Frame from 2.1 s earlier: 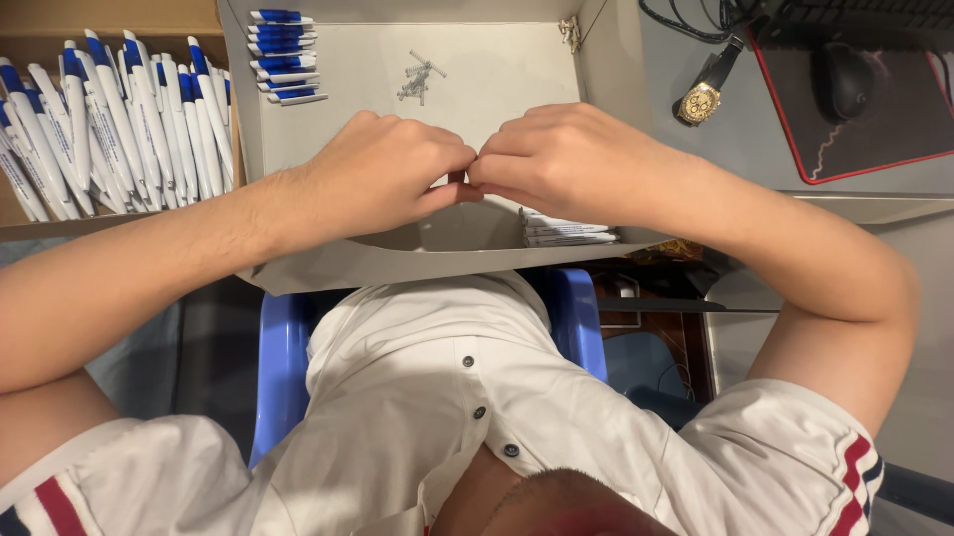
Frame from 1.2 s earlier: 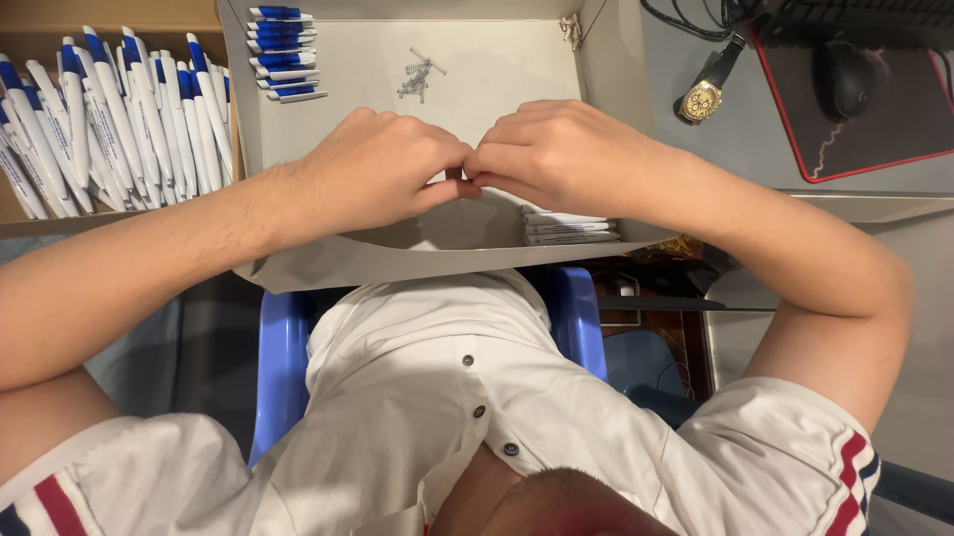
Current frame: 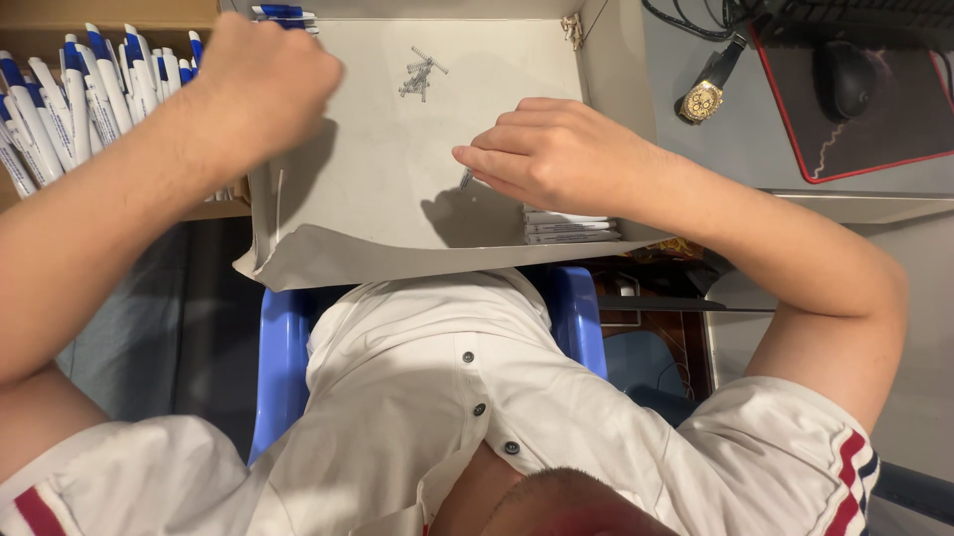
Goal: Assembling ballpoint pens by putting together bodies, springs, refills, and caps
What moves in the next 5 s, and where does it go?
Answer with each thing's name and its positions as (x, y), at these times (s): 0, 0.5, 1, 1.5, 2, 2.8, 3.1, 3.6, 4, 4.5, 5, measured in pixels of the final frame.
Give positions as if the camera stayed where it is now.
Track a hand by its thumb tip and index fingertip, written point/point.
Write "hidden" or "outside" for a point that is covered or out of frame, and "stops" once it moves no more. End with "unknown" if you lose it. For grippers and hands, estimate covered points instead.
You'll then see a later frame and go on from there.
white pen barrel: (468, 179) (467, 181) (465, 180) (464, 177) (465, 175) (524, 180) (556, 182) (539, 195) (547, 221) (540, 224) (526, 203)
blue pen cap with white clip: hidden hidden hidden (336, 85) (389, 120) (465, 160) (469, 173) (469, 201) (484, 228) (474, 233) (421, 224)
left hand: (292, 103)/(301, 105) (264, 73)/(277, 92) (263, 74)/(273, 97) (323, 99)/(305, 79) (379, 121)/(372, 103) (447, 145)/(444, 140) (453, 161)/(454, 159) (469, 210)/(475, 188) (470, 231)/(485, 213) (471, 234)/(485, 214) (446, 229)/(446, 202)
right hand: (475, 169)/(465, 153) (478, 174)/(461, 163) (476, 171)/(458, 163) (473, 168)/(458, 157) (473, 164)/(460, 157) (511, 169)/(490, 150) (500, 186)/(488, 162) (493, 205)/(484, 165) (495, 227)/(500, 166) (486, 240)/(494, 193) (576, 198)/(582, 182)

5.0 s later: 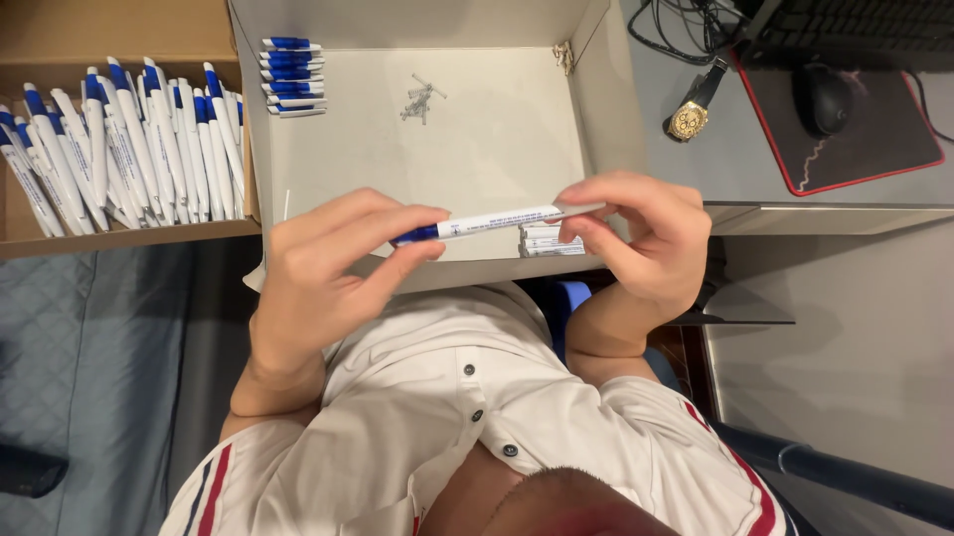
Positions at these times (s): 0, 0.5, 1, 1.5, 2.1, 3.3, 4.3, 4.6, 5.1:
blue pen cap with white clip: (417, 234) (424, 242) (425, 239) (429, 239) (426, 233) (424, 234) (431, 245) (433, 246) (433, 225)
right hand: (566, 212)/(571, 197) (578, 213)/(574, 206) (579, 211)/(562, 215) (595, 219)/(572, 245) (583, 199)/(570, 204) (567, 197)/(575, 188) (591, 220)/(581, 237) (600, 225)/(600, 246) (580, 191)/(580, 181)

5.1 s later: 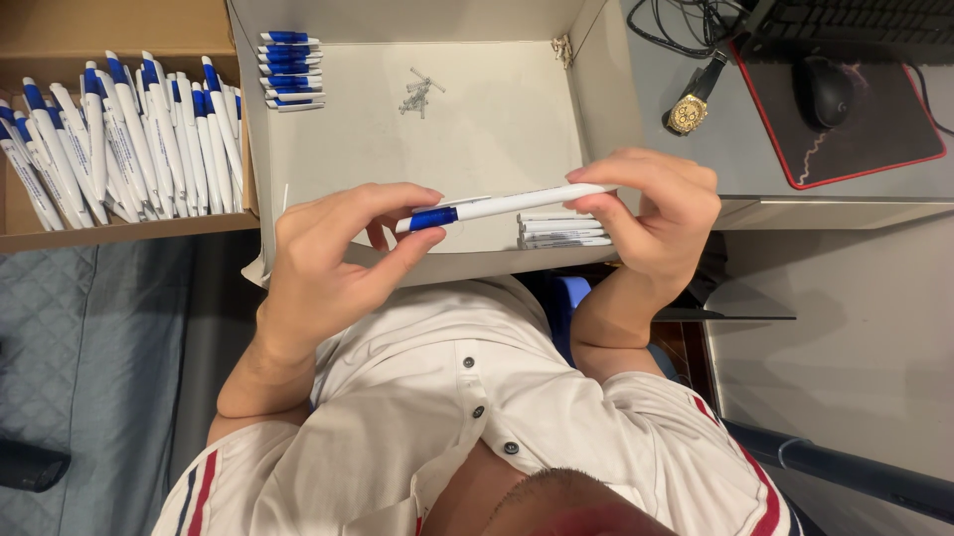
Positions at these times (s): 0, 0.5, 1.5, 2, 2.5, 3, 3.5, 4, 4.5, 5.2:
left hand: (439, 227)/(431, 204) (430, 226)/(424, 200) (436, 226)/(425, 203) (435, 224)/(426, 206) (435, 222)/(436, 212) (436, 225)/(433, 206) (436, 226)/(430, 201) (425, 212)/(423, 204) stops
right hand: (577, 185)/(578, 176) (571, 179)/(582, 173) (565, 189)/(572, 178) (573, 200)/(568, 191) (588, 210)/(585, 222) (589, 200)/(581, 211) (573, 186)/(579, 181) (573, 191)/(584, 186) (568, 193)/(583, 186) (569, 203)/(570, 199)

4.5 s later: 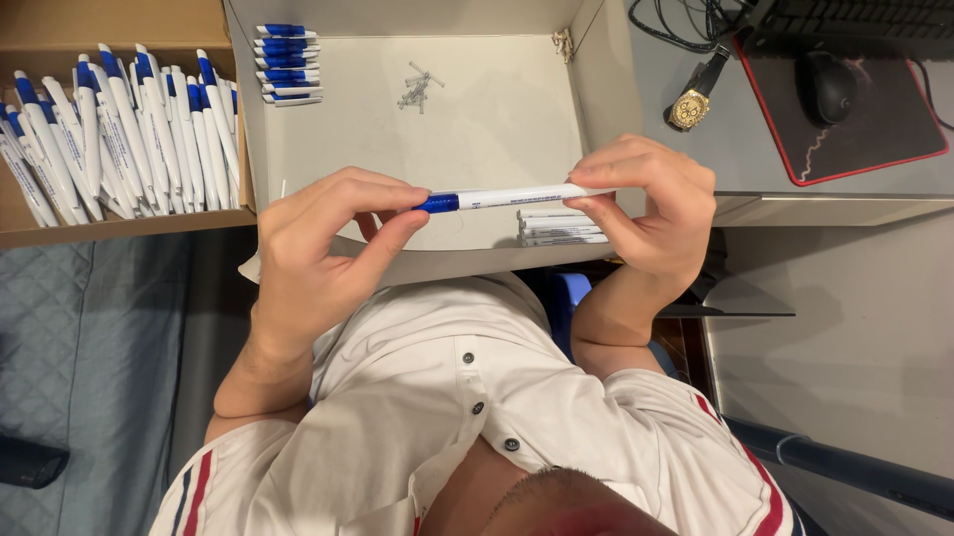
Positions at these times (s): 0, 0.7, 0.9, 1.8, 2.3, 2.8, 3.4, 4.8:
white pen barrel: (532, 195) (534, 201) (533, 202) (528, 194) (452, 168) (173, 209) hidden hidden
blue pen cap with white clip: (437, 203) (434, 204) (436, 206) (435, 202) (335, 174) (32, 79) (4, 7) hidden
left hand: (423, 207)/(420, 203) (421, 206)/(419, 199) (422, 208)/(422, 202) (430, 213)/(428, 190) (333, 171)/(321, 158) (35, 100)/(82, 104) (22, 30)/(73, 60) (198, 91)/(163, 72)
right hand: (570, 189)/(585, 181) (571, 199)/(572, 195) (577, 197)/(574, 201) (580, 180)/(566, 179) (575, 180)/(561, 187) stops

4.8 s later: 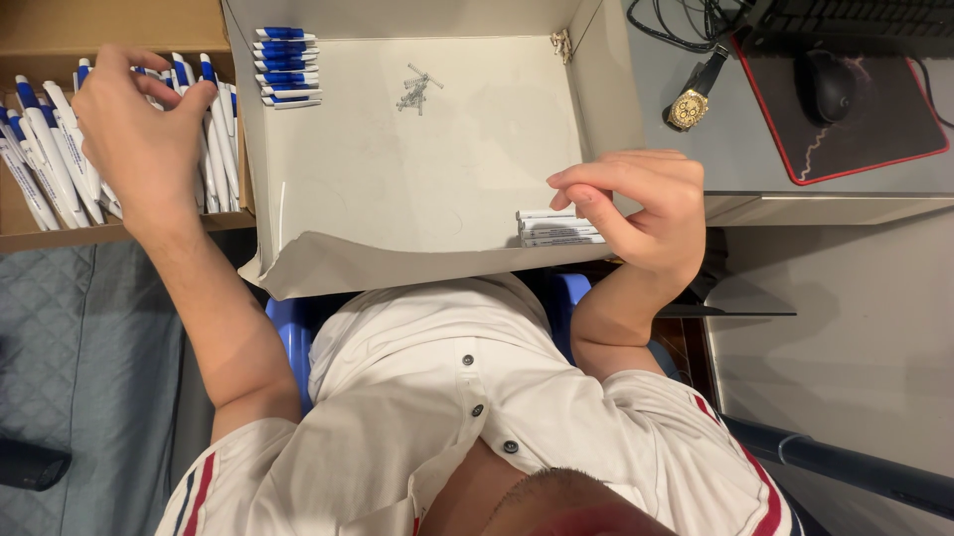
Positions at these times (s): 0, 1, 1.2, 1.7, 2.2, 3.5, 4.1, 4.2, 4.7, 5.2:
thin white ink refill: hidden hidden hidden hidden hidden hidden (403, 148) (404, 124) hidden hidden
left hand: (198, 92)/(163, 74) (187, 84)/(223, 70) (215, 92)/(254, 81) (359, 204)/(361, 203) (360, 241)/(356, 246) (351, 250)/(354, 257) (397, 163)/(386, 162) (401, 135)/(390, 141) (403, 99)/(388, 87) (405, 108)/(388, 99)
right hand: (572, 177)/(558, 189) (599, 177)/(581, 194) (597, 177)/(579, 196) (565, 192)/(567, 213) (554, 187)/(554, 201) (552, 212)/(543, 209) (560, 193)/(547, 180) (561, 190)/(547, 177) (556, 174)/(521, 169) (548, 174)/(521, 175)

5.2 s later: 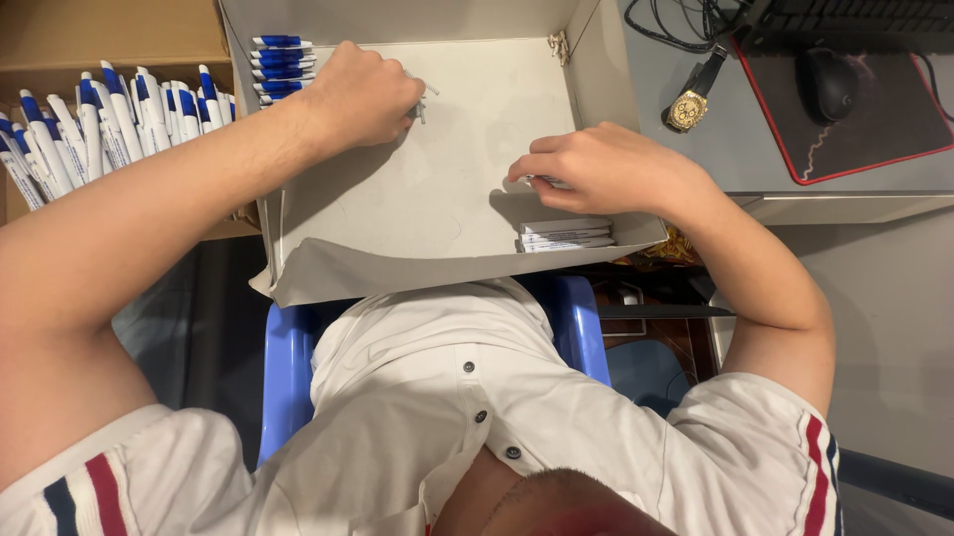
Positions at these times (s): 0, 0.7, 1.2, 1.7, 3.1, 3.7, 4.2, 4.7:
white pen barrel: (532, 180) (533, 179) (530, 177) (528, 176) (510, 148) (537, 139) (551, 139) (539, 150)
thin white ink refill: hidden hidden hidden hidden (493, 185) (482, 184) (474, 190) (478, 193)
left hand: (402, 114)/(385, 105) (404, 112)/(384, 90) (408, 95)/(383, 72) (422, 78)/(418, 74) (429, 171)/(439, 190) (408, 166)/(448, 182) (464, 188)/(423, 192) (475, 197)/(434, 189)
right hand: (544, 178)/(518, 179) (541, 177)/(517, 177) (541, 174)/(517, 174) (543, 173)/(517, 170) (498, 193)/(517, 193) (530, 179)/(536, 188) (535, 175)/(532, 177) (518, 180)/(518, 183)

